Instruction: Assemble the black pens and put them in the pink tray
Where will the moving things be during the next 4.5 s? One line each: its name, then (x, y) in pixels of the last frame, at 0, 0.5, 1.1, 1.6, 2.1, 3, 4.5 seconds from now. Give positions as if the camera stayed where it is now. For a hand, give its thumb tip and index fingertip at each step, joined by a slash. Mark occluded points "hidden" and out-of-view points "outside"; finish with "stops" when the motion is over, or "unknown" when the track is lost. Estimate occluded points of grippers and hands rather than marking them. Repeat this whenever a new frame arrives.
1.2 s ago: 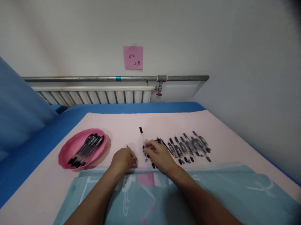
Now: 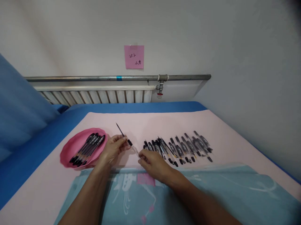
clear pen barrel with black grip: (137, 153) (137, 154) (137, 154) (137, 154) (136, 154) (150, 139) (138, 150)
thin black ink refill: (123, 134) (120, 131) (118, 131) (124, 133) (131, 146) hidden hidden
left hand: (127, 137)/(125, 137) (125, 135)/(123, 135) (124, 133)/(122, 135) (130, 136)/(127, 137) (125, 133)/(126, 132) (148, 158)/(145, 158) (125, 137)/(125, 135)
right hand: (141, 160)/(139, 160) (141, 161)/(140, 161) (141, 161)/(140, 162) (139, 161)/(138, 161) (139, 160)/(138, 160) (149, 143)/(149, 143) (143, 154)/(141, 156)

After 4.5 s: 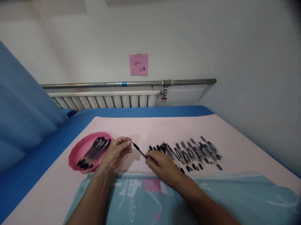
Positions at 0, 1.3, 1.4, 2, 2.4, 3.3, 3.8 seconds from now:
left hand: (131, 142)/(130, 140) (130, 142)/(131, 142) (131, 142)/(131, 142) (132, 140)/(127, 145) (133, 141)/(130, 145) (133, 141)/(129, 147) (134, 142)/(131, 146)
right hand: (148, 159)/(146, 161) (145, 165)/(142, 165) (145, 165)/(142, 165) (144, 164)/(143, 164) (143, 165)/(142, 167) stops

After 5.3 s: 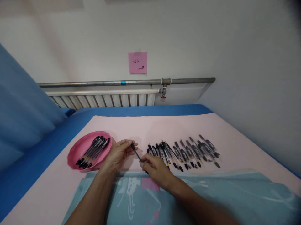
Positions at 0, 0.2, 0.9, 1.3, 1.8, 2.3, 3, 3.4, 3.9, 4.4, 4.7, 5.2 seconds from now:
clear pen barrel with black grip: (140, 159) (140, 159) (140, 160) (160, 137) (156, 139) (146, 150) (139, 158) (139, 158) (140, 155) (141, 156) (140, 155) (86, 142)
black and clear pen cap: hidden hidden hidden (150, 155) (146, 154) (130, 146) (125, 140) (129, 141) (134, 142) (135, 143) (136, 142) (91, 131)
small silver pen tip cone: hidden hidden (131, 141) (155, 121) (151, 123) (137, 134) hidden hidden hidden hidden hidden hidden
left hand: (133, 141)/(133, 142) (133, 141)/(132, 144) (131, 139)/(132, 141) (146, 154)/(149, 154) (148, 153)/(147, 153) (132, 143)/(131, 145) (123, 138)/(124, 138) (131, 139)/(131, 140) (137, 141)/(136, 143) (139, 141)/(138, 144) (139, 141)/(140, 144) (94, 134)/(93, 131)
right hand: (142, 163)/(141, 165) (142, 164)/(142, 166) (143, 164)/(144, 165) (161, 140)/(159, 140) (157, 143)/(157, 145) (148, 155)/(146, 156) (143, 165)/(142, 166) (142, 164)/(142, 166) (143, 163)/(145, 165) (144, 164)/(143, 165) (143, 162)/(142, 164) (155, 149)/(153, 150)

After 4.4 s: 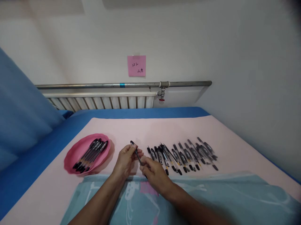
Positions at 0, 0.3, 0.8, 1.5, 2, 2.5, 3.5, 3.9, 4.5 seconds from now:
clear pen barrel with black grip: (139, 159) (139, 159) (84, 146) (92, 158) (92, 158) (92, 158) hidden hidden hidden
black and clear pen cap: (134, 146) (134, 145) (89, 133) hidden hidden hidden hidden hidden hidden
clear pen barrel with black grip: (151, 156) (151, 156) (151, 156) (151, 156) (151, 156) (151, 156) (143, 161) (157, 155) (163, 150)
thin black ink refill: hidden hidden hidden hidden hidden hidden (164, 161) (160, 162) (155, 164)
left hand: (137, 144)/(137, 147) (138, 144)/(138, 147) (92, 137)/(92, 134) (119, 143)/(119, 140) (136, 155)/(136, 156) (136, 158)/(136, 159) (147, 151)/(143, 143) (159, 145)/(155, 140) (150, 149)/(148, 151)
right hand: (142, 167)/(142, 169) (142, 166)/(140, 167) (154, 152)/(151, 153) (169, 158)/(164, 159) (180, 157)/(175, 158) (178, 159)/(173, 160) (171, 148)/(167, 149) (160, 153)/(157, 153) (165, 149)/(164, 150)

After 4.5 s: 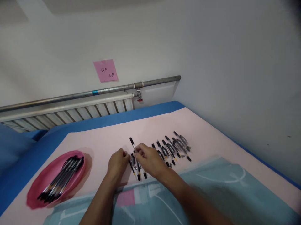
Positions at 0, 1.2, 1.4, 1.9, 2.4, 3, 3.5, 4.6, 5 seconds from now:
clear pen barrel with black grip: (137, 153) (132, 162) (132, 162) (132, 163) (132, 163) (138, 149) (137, 151) stops
thin black ink refill: (133, 169) (108, 147) (110, 147) (110, 147) (116, 148) hidden hidden hidden hidden
left hand: (127, 154)/(126, 157) (106, 144)/(107, 142) (108, 144)/(108, 142) (107, 145)/(108, 142) (116, 145)/(117, 145) (131, 156)/(129, 158) (131, 158)/(133, 159) (131, 166)/(132, 169) (131, 165)/(131, 169)
right hand: (136, 153)/(136, 154) (133, 165)/(132, 165) (133, 165)/(132, 166) (133, 166)/(133, 166) (133, 165)/(134, 165) (137, 150)/(135, 150) (137, 151)/(135, 151) (136, 153)/(135, 153) (136, 153)/(134, 154)

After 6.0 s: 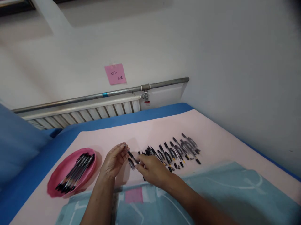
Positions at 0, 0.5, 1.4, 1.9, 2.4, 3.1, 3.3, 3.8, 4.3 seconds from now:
left hand: (124, 145)/(124, 143) (125, 146)/(125, 144) (129, 146)/(129, 147) (129, 145)/(132, 144) (129, 145)/(129, 148) (131, 147)/(130, 149) (130, 147)/(131, 147) (130, 147)/(131, 147) (130, 146)/(133, 145)

